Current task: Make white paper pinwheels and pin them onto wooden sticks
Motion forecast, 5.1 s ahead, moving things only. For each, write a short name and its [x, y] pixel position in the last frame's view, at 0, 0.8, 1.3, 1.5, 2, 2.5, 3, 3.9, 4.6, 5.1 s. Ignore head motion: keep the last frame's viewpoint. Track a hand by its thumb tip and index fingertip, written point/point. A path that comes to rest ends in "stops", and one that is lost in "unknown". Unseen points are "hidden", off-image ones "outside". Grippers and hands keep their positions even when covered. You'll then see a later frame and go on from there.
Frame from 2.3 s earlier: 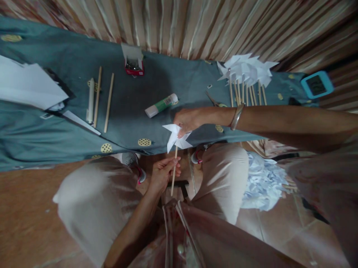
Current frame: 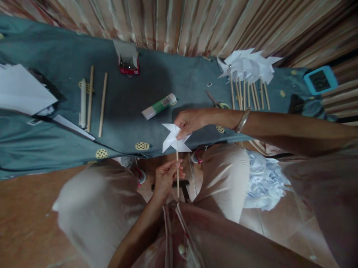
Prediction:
white paper pinwheel on a wooden stick: [176, 141] [182, 134] [191, 100] [199, 76] [195, 74] [199, 71] [191, 72] [204, 93] [203, 87] [204, 84]
left hand: [183, 162]/[182, 161] [189, 162]/[185, 159] [202, 138]/[193, 136] [207, 117]/[198, 116] [200, 109]/[194, 109] [201, 107]/[190, 106] [191, 109]/[183, 108] [200, 123]/[191, 122] [200, 119]/[189, 118] [202, 117]/[190, 115]
right hand: [178, 140]/[181, 138] [210, 88]/[194, 93] [214, 102]/[200, 106] [212, 107]/[197, 113] [193, 131]/[181, 133] [189, 124]/[179, 128] [188, 118]/[180, 126] [227, 82]/[220, 76] [228, 85]/[217, 87] [225, 87]/[215, 91]

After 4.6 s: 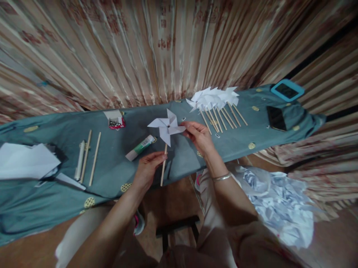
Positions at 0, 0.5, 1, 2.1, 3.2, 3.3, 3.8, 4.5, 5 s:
white paper pinwheel on a wooden stick: [168, 130] [168, 127] [169, 127] [176, 132] [171, 129] stops
right hand: [185, 125]/[182, 125] [184, 127]/[182, 128] [182, 128]/[179, 133] [192, 122]/[192, 123] [184, 129]/[188, 136] [183, 130]/[187, 137] [178, 136]/[181, 141] [174, 142]/[176, 146] [178, 134]/[179, 141]

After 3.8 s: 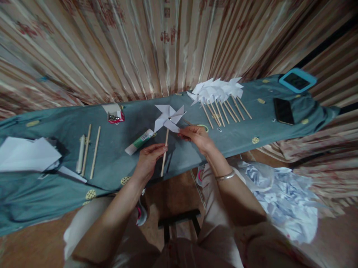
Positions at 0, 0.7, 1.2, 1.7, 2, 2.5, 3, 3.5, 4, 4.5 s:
right hand: [177, 130]/[180, 135] [172, 135]/[175, 140] [177, 127]/[178, 134] [185, 118]/[190, 125] [182, 123]/[187, 129] [178, 128]/[180, 133] [173, 131]/[175, 136] [169, 134]/[170, 139] [167, 135]/[169, 141] [165, 136]/[169, 144]

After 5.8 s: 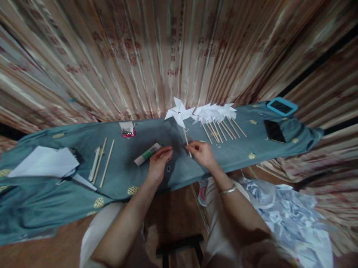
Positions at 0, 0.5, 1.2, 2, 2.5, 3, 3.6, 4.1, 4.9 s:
white paper pinwheel on a wooden stick: [180, 116] [196, 114] [196, 117] [194, 119] stops
left hand: [174, 152]/[171, 148] [176, 155]/[173, 152] [175, 158]/[173, 155] [177, 170]/[175, 169] unknown
right hand: [185, 146]/[188, 152] [204, 138]/[205, 140] [203, 136]/[205, 140] [203, 136]/[204, 136] [185, 146]/[185, 146] [184, 144]/[182, 146] [183, 145]/[182, 145] [180, 145]/[179, 146] [176, 145]/[175, 146]

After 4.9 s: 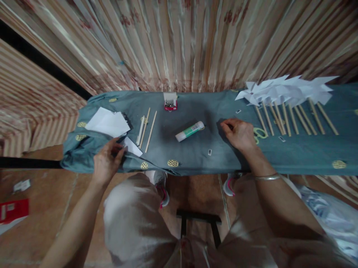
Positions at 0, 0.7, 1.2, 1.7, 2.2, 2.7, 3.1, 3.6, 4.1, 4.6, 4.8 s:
white paper square: [114, 124] [112, 121] [110, 120] [113, 122] [112, 122] [110, 121] [110, 122] [112, 111] [215, 127] [235, 133] [234, 133]
left hand: [124, 148]/[120, 139] [124, 132]/[124, 128] [121, 131]/[124, 131] [118, 128]/[120, 128] [120, 129]/[121, 129] [118, 132]/[120, 130] [116, 131]/[118, 130] [103, 112]/[103, 115] [204, 127]/[198, 125] [227, 131]/[218, 129] [230, 134]/[222, 129]
right hand: [223, 124]/[219, 126] [221, 125]/[218, 127] [220, 126]/[218, 127] [218, 126]/[218, 128] [219, 128]/[221, 127] [218, 127]/[220, 126] [216, 127]/[215, 127] [223, 125]/[218, 127] [242, 116]/[232, 119] [244, 127]/[240, 124] [245, 128]/[241, 124]

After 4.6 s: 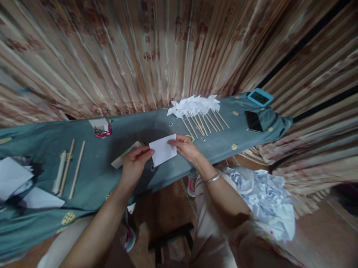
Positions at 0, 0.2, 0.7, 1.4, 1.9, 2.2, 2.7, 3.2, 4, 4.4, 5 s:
white paper square: [163, 150] [162, 150] [161, 151] [161, 155] [161, 157] [160, 157] [160, 156] [161, 152] [158, 154] [160, 158] [159, 161]
left hand: [156, 150]/[152, 149] [159, 152]/[154, 148] [151, 151]/[150, 149] [157, 166]/[160, 167] [159, 171]/[162, 172] [161, 171]/[164, 168] [158, 166]/[160, 165] [151, 157]/[149, 156] [151, 156]/[149, 157] [153, 160]/[149, 155] [150, 164]/[150, 163]
right hand: [167, 144]/[167, 141] [167, 144]/[167, 141] [166, 147]/[167, 143] [176, 156]/[171, 156] [171, 164]/[168, 161] [171, 163]/[168, 163] [173, 159]/[168, 159] [170, 149]/[170, 146] [174, 146]/[170, 137] [173, 159]/[167, 153] [170, 164]/[169, 164]

